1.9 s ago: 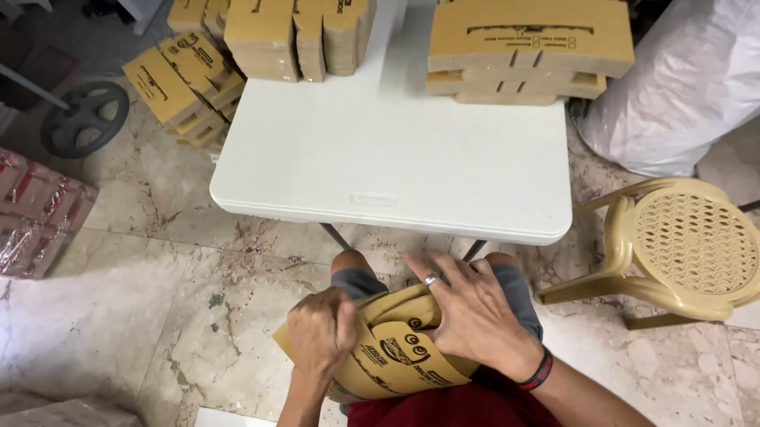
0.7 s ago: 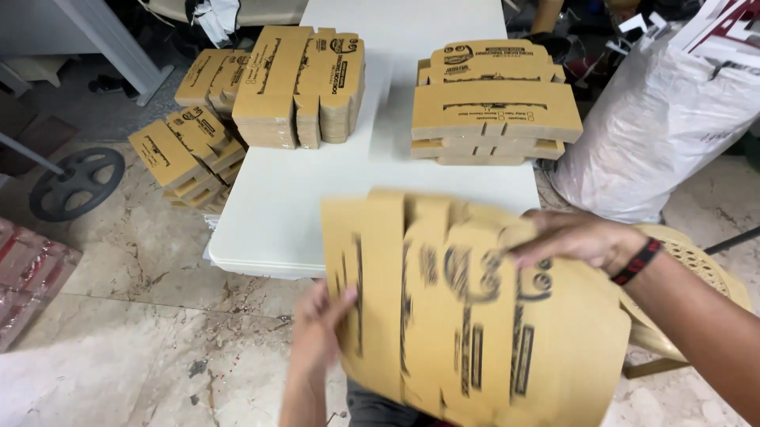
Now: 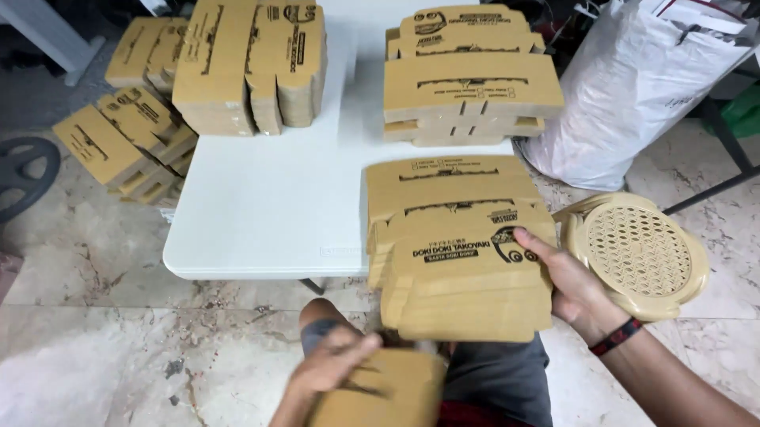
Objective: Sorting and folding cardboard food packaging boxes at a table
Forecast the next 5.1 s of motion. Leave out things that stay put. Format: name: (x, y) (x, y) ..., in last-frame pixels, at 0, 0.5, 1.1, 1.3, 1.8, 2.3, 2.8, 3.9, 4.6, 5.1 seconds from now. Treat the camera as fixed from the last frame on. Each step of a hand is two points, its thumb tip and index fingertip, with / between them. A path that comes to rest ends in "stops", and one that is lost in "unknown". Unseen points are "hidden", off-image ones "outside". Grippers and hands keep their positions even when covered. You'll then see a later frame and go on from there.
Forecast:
bunch of printed brown box blanks: (461, 249) (456, 212) (464, 207) stops
thin bunch of brown box blanks: (380, 391) (453, 396) (389, 342) (328, 233) (265, 50) (245, 48) (243, 61) (262, 55) (262, 56) hidden
thick bunch of brown box blanks: hidden hidden hidden hidden hidden hidden hidden (264, 61) (264, 63) (254, 45)
left hand: (376, 339)/(352, 365) (453, 304)/(469, 301) (353, 287)/(360, 279) (216, 141)/(219, 169) outside/(162, 16) (183, 51)/(212, 67) (188, 67)/(178, 78) (205, 68)/(191, 66) (218, 69)/(163, 44) (210, 36)/(200, 37)
right hand: (514, 233)/(502, 229) (518, 217)/(513, 222) (507, 323)/(491, 319) (485, 302)/(446, 285) (286, 43)/(337, 24) (288, 37)/(290, 42) (283, 49)/(341, 51) (310, 59)/(309, 61) (307, 62)/(311, 61) (316, 62)/(307, 55)

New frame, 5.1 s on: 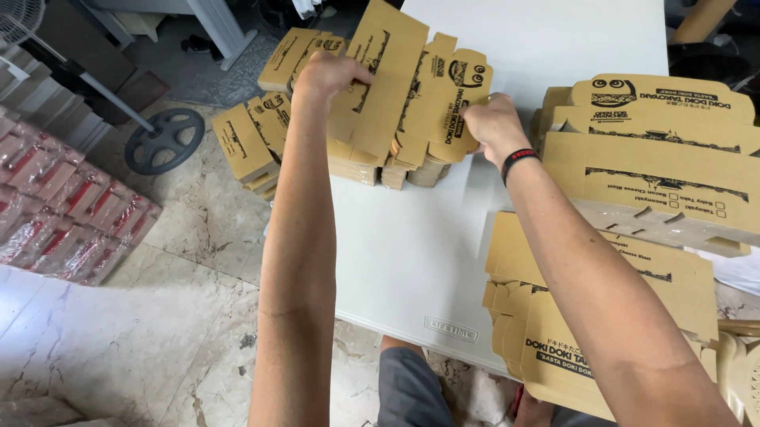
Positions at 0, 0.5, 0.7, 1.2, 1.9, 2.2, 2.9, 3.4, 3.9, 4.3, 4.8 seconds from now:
thick bunch of brown box blanks: (407, 93) (438, 81) (382, 114) (350, 242) (377, 327) (353, 416) outside outside outside outside outside
left hand: (370, 82)/(359, 79) (371, 102)/(364, 74) (344, 186)/(334, 155) (291, 270)/(241, 230) (218, 409)/(275, 309) outside/(322, 420) outside outside (373, 413)/(357, 371) (394, 400)/outside (345, 416)/outside
right hand: (464, 116)/(455, 106) (507, 81)/(532, 64) (449, 131)/(451, 105) (327, 252)/(368, 216) (376, 311)/(433, 274) (400, 389)/(440, 411) outside/(445, 418) (442, 405)/(478, 421) outside outside outside

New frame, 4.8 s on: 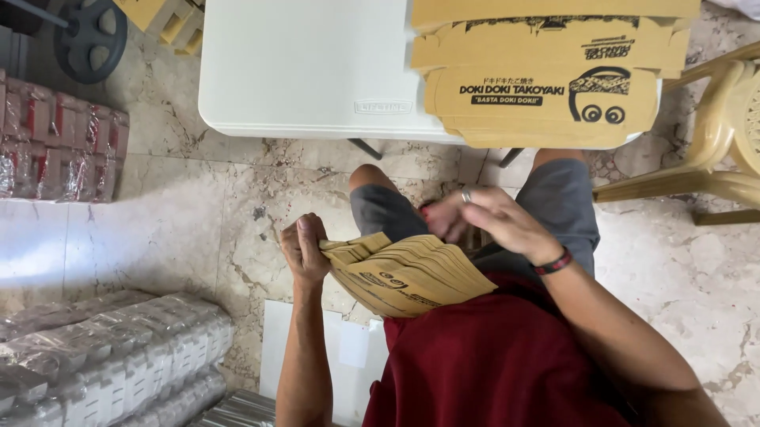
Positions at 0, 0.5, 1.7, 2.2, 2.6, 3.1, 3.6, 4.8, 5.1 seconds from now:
left hand: (302, 219)/(327, 250) (289, 246)/(317, 277) (288, 245)/(317, 274) (301, 221)/(325, 252) (295, 226)/(321, 256) stops
right hand: (469, 211)/(430, 218) (449, 295)/(434, 289) (440, 282)/(419, 259) (449, 257)/(434, 248) (446, 264)/(427, 246) (439, 257)/(418, 242) (437, 288)/(414, 246) (437, 253)/(414, 229) (436, 296)/(407, 246)

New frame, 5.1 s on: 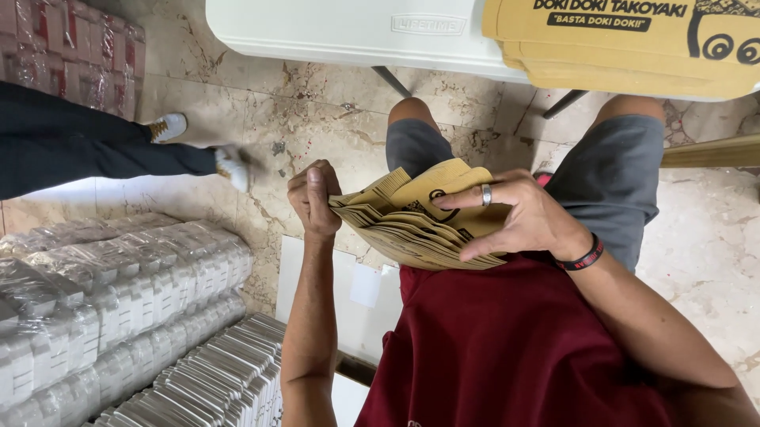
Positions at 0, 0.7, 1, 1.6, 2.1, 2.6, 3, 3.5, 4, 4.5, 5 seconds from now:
left hand: (314, 170)/(341, 203) (312, 171)/(340, 205) (317, 169)/(328, 206) (317, 172)/(329, 206) (321, 170)/(334, 204) (323, 172)/(335, 204) (322, 178)/(334, 209) (321, 196)/(331, 226) (321, 202)/(336, 232) stops
right hand: (465, 259)/(440, 200) (462, 225)/(444, 197) (456, 224)/(436, 188) (449, 251)/(435, 184) (448, 257)/(424, 205) (445, 255)/(424, 205) (449, 260)/(426, 210) (454, 276)/(431, 225) (454, 268)/(432, 231) (455, 271)/(423, 228) (452, 282)/(426, 231)

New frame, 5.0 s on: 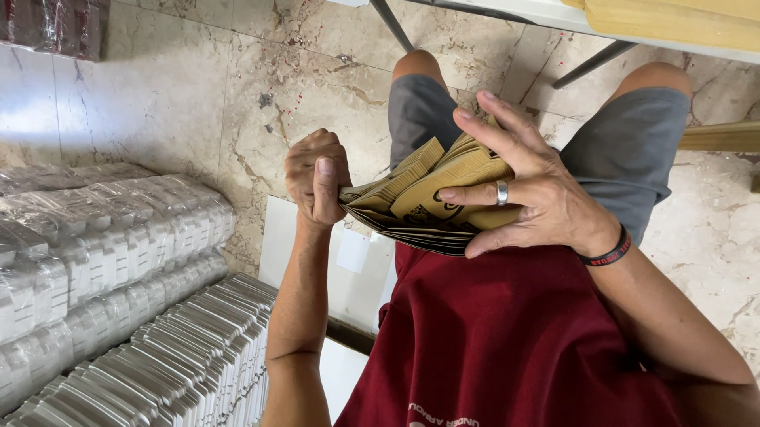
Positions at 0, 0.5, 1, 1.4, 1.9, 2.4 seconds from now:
thick bunch of brown box blanks: (427, 199) (431, 192) (432, 211) (450, 188) (474, 184) (560, 116)
left hand: (326, 158)/(334, 191) (328, 136)/(338, 178) (391, 169)/(396, 138) (383, 193)/(358, 147) (395, 194)/(385, 151) (372, 212)/(363, 203)
right hand: (465, 255)/(442, 197) (458, 199)/(469, 176) (439, 184)/(464, 156) (441, 171)/(472, 162) (528, 141)/(546, 144) (598, 97)/(590, 83)

